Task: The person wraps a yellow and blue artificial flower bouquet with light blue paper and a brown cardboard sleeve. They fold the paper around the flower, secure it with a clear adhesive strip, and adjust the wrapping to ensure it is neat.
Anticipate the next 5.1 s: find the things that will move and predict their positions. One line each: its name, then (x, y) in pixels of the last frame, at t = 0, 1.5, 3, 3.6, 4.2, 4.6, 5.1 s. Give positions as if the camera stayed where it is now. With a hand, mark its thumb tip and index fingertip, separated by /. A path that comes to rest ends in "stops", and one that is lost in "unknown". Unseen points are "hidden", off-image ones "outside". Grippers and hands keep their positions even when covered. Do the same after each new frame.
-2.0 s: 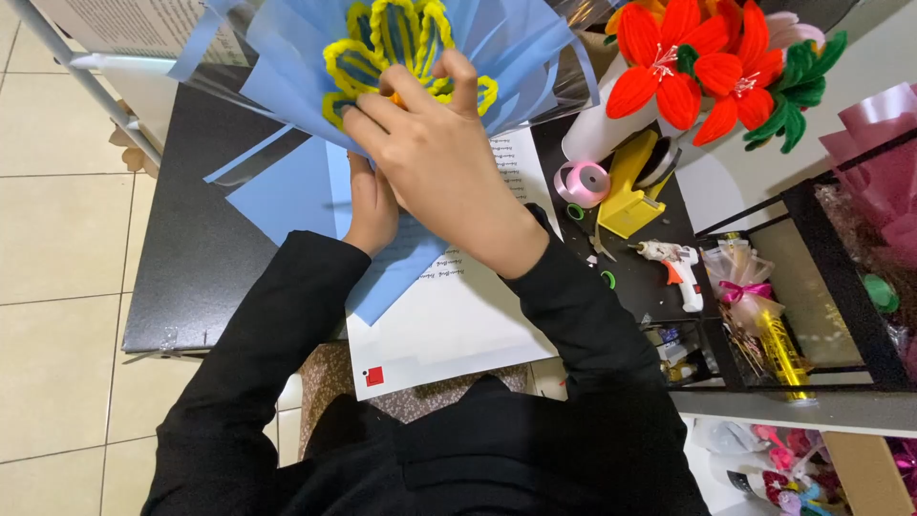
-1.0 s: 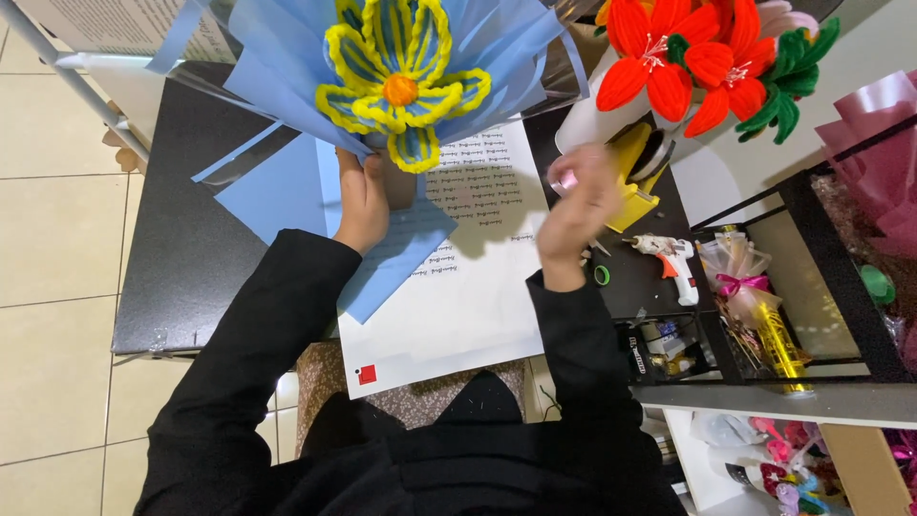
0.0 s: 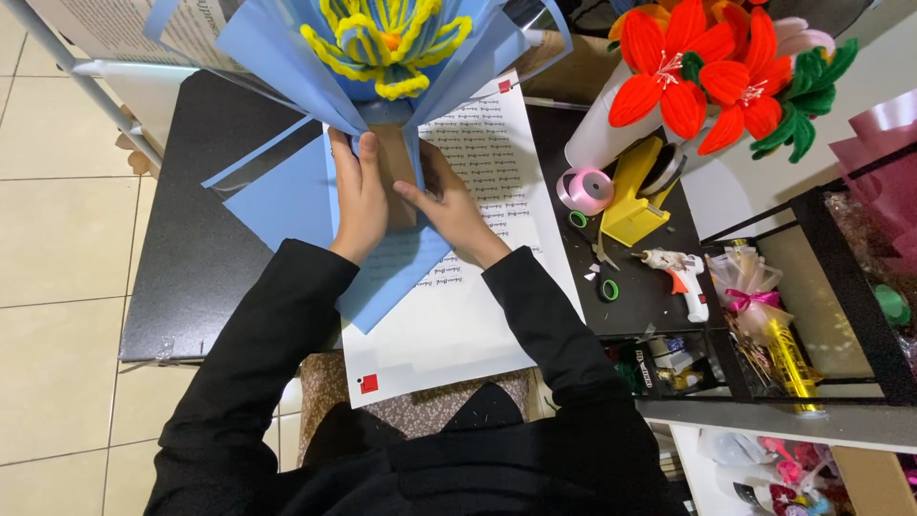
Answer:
left hand: (372, 124)/(328, 95) (366, 126)/(338, 97) (353, 138)/(342, 107) (366, 140)/(338, 111) (365, 146)/(335, 117) (367, 151)/(339, 119) (373, 148)/(339, 113)

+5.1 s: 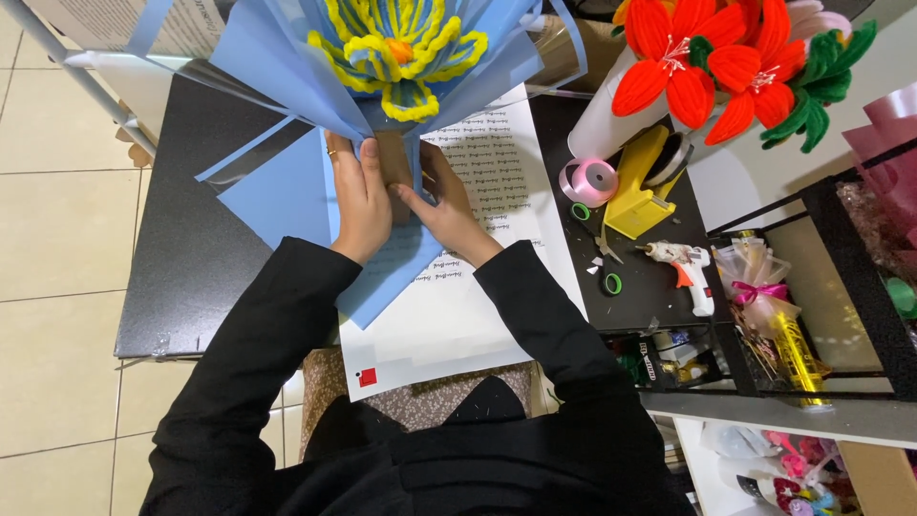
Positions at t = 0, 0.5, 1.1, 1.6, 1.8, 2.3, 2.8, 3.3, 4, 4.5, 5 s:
yellow and blue flower bouquet with cardboard base: (396, 95) (397, 95) (399, 98) (399, 99) (398, 100) (399, 114) (376, 97) (384, 156) (360, 138) (346, 135) (357, 111)
pleated light blue wrapping paper with clear edge: (292, 83) (293, 83) (294, 86) (294, 86) (294, 88) (285, 107) (270, 90) (304, 165) (294, 183) (295, 209) (310, 197)
left hand: (368, 142)/(333, 105) (369, 143)/(335, 105) (368, 145)/(333, 107) (367, 147)/(334, 107) (365, 147)/(336, 108) (362, 159)/(344, 119) (353, 145)/(322, 119) (371, 193)/(351, 192) (344, 236)/(344, 232) (355, 255)/(354, 248) (354, 257)/(349, 249)
right hand: (395, 185)/(403, 143) (395, 187)/(403, 145) (393, 187)/(404, 144) (394, 187)/(406, 143) (395, 187)/(407, 143) (385, 199)/(406, 141) (387, 215)/(400, 153) (395, 299)/(415, 251) (390, 304)/(402, 267) (399, 291)/(401, 271) (395, 271)/(421, 238)

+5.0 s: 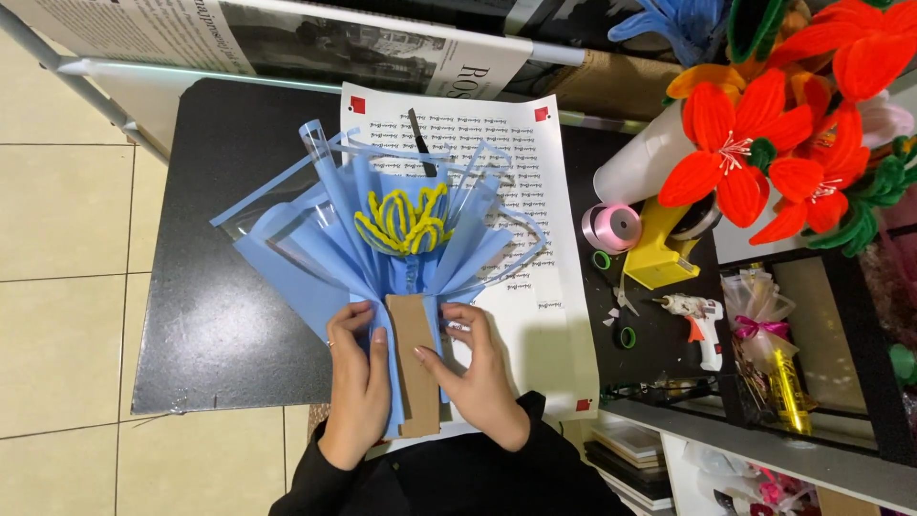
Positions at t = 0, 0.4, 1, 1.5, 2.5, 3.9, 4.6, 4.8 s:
yellow and blue flower bouquet with cardboard base: (408, 265) (410, 258) (417, 271) (423, 316) (423, 316) (405, 274) (413, 281) (415, 282)
pleated light blue wrapping paper with clear edge: (332, 265) (343, 256) (348, 280) (398, 312) (331, 297) (341, 286) (332, 268) (334, 268)
left hand: (377, 333)/(370, 316) (385, 338)/(380, 302) (383, 329)/(331, 288) (406, 357)/(383, 358) (347, 335)/(343, 336) (386, 324)/(384, 322) (376, 348)/(377, 330) (388, 335)/(387, 318)
right hand: (418, 350)/(445, 313) (421, 351)/(441, 311) (427, 349)/(444, 316) (440, 388)/(450, 335) (371, 387)/(378, 351) (421, 343)/(445, 333) stops

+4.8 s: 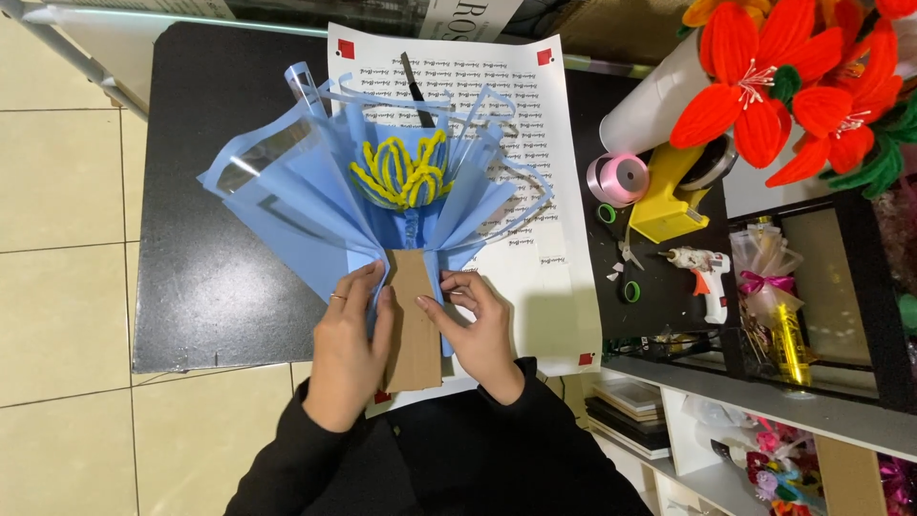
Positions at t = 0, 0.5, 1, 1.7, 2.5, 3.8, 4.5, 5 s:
yellow and blue flower bouquet with cardboard base: (408, 225) (415, 226) (419, 216) (423, 224) (425, 227) (425, 216) stops
left hand: (385, 291)/(384, 273) (375, 287)/(388, 272) (386, 299)/(394, 265) (401, 312)/(397, 274) (385, 302)/(391, 269) (398, 288)/(399, 267) (390, 275)/(398, 264) (416, 289)/(400, 267)
right hand: (421, 301)/(447, 291) (428, 297)/(449, 284) (429, 303)/(450, 261) (468, 310)/(458, 263) (471, 319)/(459, 264) (449, 309)/(454, 265) stops

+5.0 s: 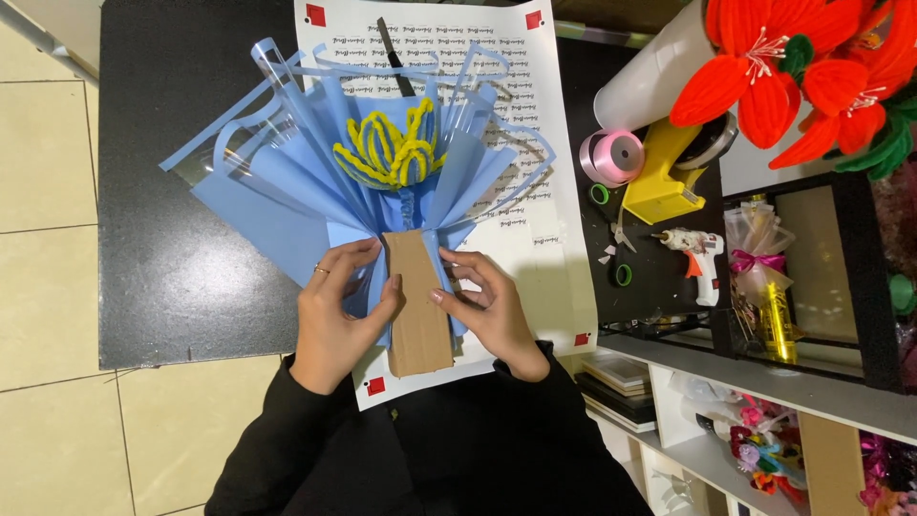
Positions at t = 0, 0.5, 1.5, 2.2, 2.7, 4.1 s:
yellow and blue flower bouquet with cardboard base: (404, 206) (404, 206) (409, 207) (410, 207) (414, 205) (455, 196)
left hand: (399, 280)/(382, 257) (391, 278)/(383, 255) (393, 290)/(384, 257) (378, 269)/(386, 261) (383, 271)/(388, 259) (385, 296)/(421, 280)
right hand: (434, 295)/(442, 253) (438, 287)/(442, 257) (456, 333)/(444, 249) (453, 282)/(443, 258) (451, 266)/(445, 259) (481, 289)/(504, 256)

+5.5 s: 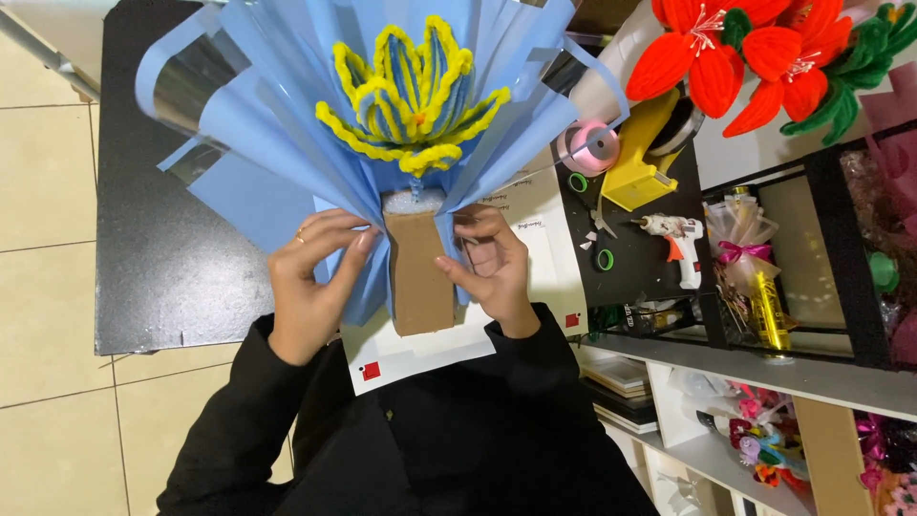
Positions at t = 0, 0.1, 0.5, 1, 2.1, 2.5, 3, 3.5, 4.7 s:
pleated light blue wrapping paper with clear edge: (294, 165) (292, 161) (298, 154) (292, 149) (286, 154) (288, 154) (283, 180) (282, 181) (295, 195)
left hand: (368, 235)/(378, 238) (374, 229)/(373, 239) (385, 222)/(379, 224) (382, 210)/(377, 211) (388, 214)/(373, 207) (379, 214)/(368, 213) (375, 211)/(369, 221) (369, 220)/(366, 213) (396, 212)/(360, 180)
right hand: (441, 262)/(461, 239) (439, 260)/(460, 239) (435, 257)/(457, 234) (430, 246)/(450, 225) (434, 241)/(453, 219) (433, 243)/(452, 220) (429, 256)/(449, 234) (428, 254)/(449, 235) (431, 251)/(449, 226)

